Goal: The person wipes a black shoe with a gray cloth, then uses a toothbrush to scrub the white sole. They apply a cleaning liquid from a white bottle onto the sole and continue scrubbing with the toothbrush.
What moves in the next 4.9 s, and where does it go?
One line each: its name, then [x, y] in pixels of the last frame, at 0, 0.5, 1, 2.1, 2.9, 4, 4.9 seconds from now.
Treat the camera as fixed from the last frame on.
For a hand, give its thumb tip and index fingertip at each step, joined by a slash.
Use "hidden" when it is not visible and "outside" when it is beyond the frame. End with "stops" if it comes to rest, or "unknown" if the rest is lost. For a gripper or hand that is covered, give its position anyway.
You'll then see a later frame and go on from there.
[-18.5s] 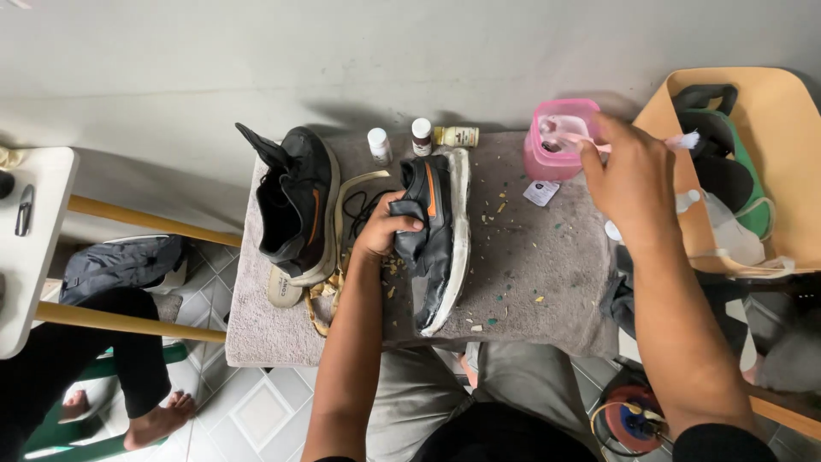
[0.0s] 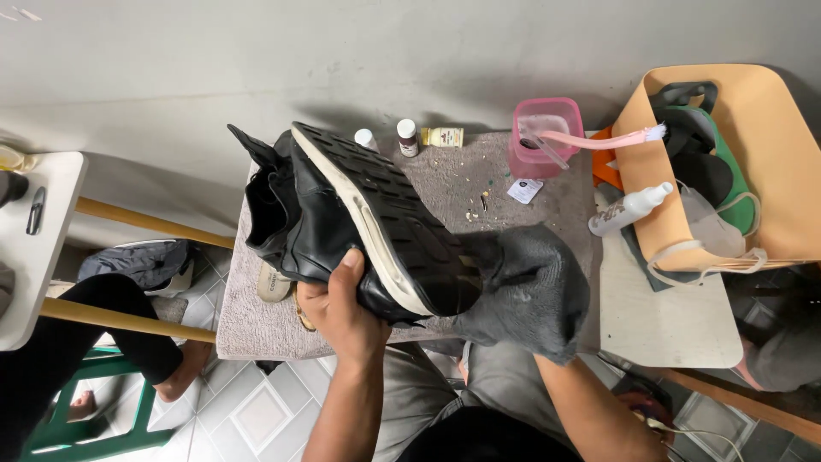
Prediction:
black sneaker with white sole: [366, 228] [344, 227] [348, 237] [436, 233] [444, 236] [442, 225] [425, 228]
small yellow bottle: [443, 136] [443, 136] [443, 136] [432, 138] [441, 153] stops
left hand: [355, 242]/[349, 253] [344, 242]/[336, 255] [377, 292]/[343, 318] [407, 292]/[406, 285] [401, 312]/[396, 299] [434, 195]/[441, 195] [397, 247]/[410, 231]

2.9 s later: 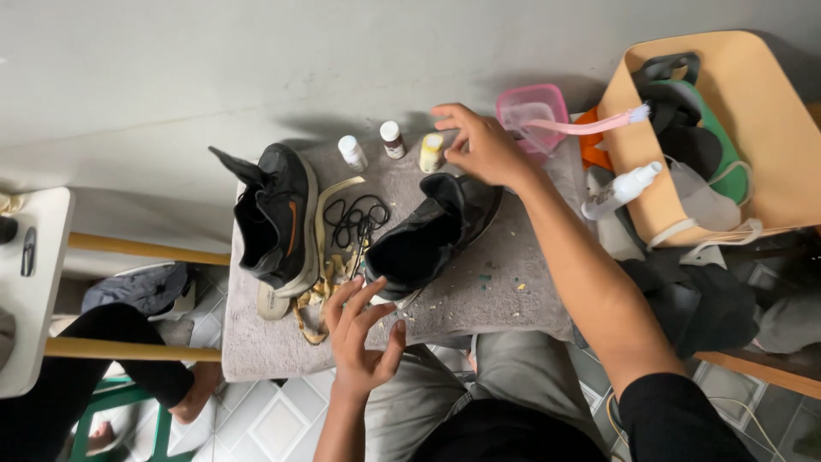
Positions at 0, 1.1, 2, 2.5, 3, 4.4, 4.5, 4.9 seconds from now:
black sneaker with white sole: [434, 237] [432, 226] [417, 229] [416, 228] [423, 228] [458, 223] stops
left hand: [399, 318]/[392, 306] [421, 196]/[428, 196] [392, 251]/[403, 233] [390, 263]/[403, 223] [398, 267]/[405, 222] [467, 238]/[451, 210] [470, 240]/[453, 216] [486, 237]/[471, 214]
right hand: [451, 152]/[434, 116] [524, 112]/[518, 113] [535, 122]/[528, 125] [529, 142]/[519, 114] [558, 132]/[537, 131] [559, 156]/[557, 140] [533, 185]/[536, 169] [483, 206]/[479, 204]

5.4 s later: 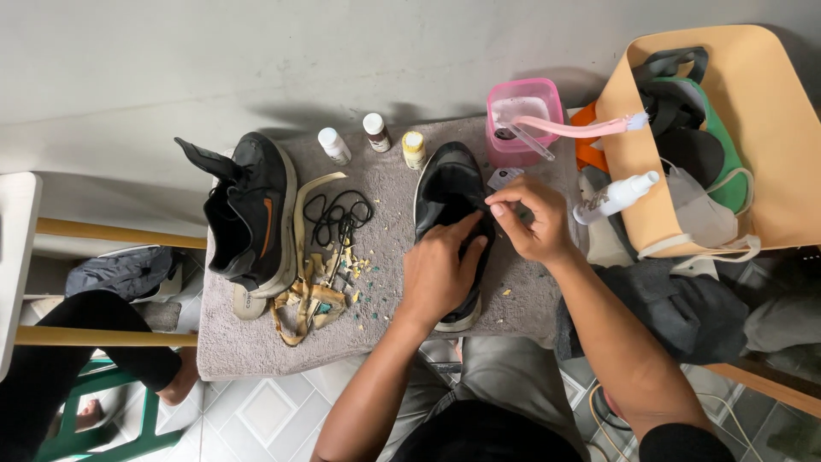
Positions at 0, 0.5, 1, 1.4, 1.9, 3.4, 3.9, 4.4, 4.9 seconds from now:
clear toothbrush: [530, 141] [530, 141] [530, 141] [530, 141] [530, 141] [530, 141] [530, 141] [530, 141] [552, 134]
left hand: [481, 242]/[478, 218] [473, 232]/[474, 229] [459, 226]/[465, 225] [415, 242]/[417, 230] [427, 246]/[429, 178] [408, 247]/[434, 211] [435, 250]/[448, 222] [498, 282]/[460, 280] [504, 271]/[460, 259]
right hand: [492, 202]/[487, 199] [485, 235]/[483, 203] [471, 246]/[471, 207] [499, 234]/[484, 197] [488, 230]/[479, 185] [497, 243]/[460, 215] [482, 213]/[477, 234] [520, 174]/[514, 208] [541, 154]/[568, 171]

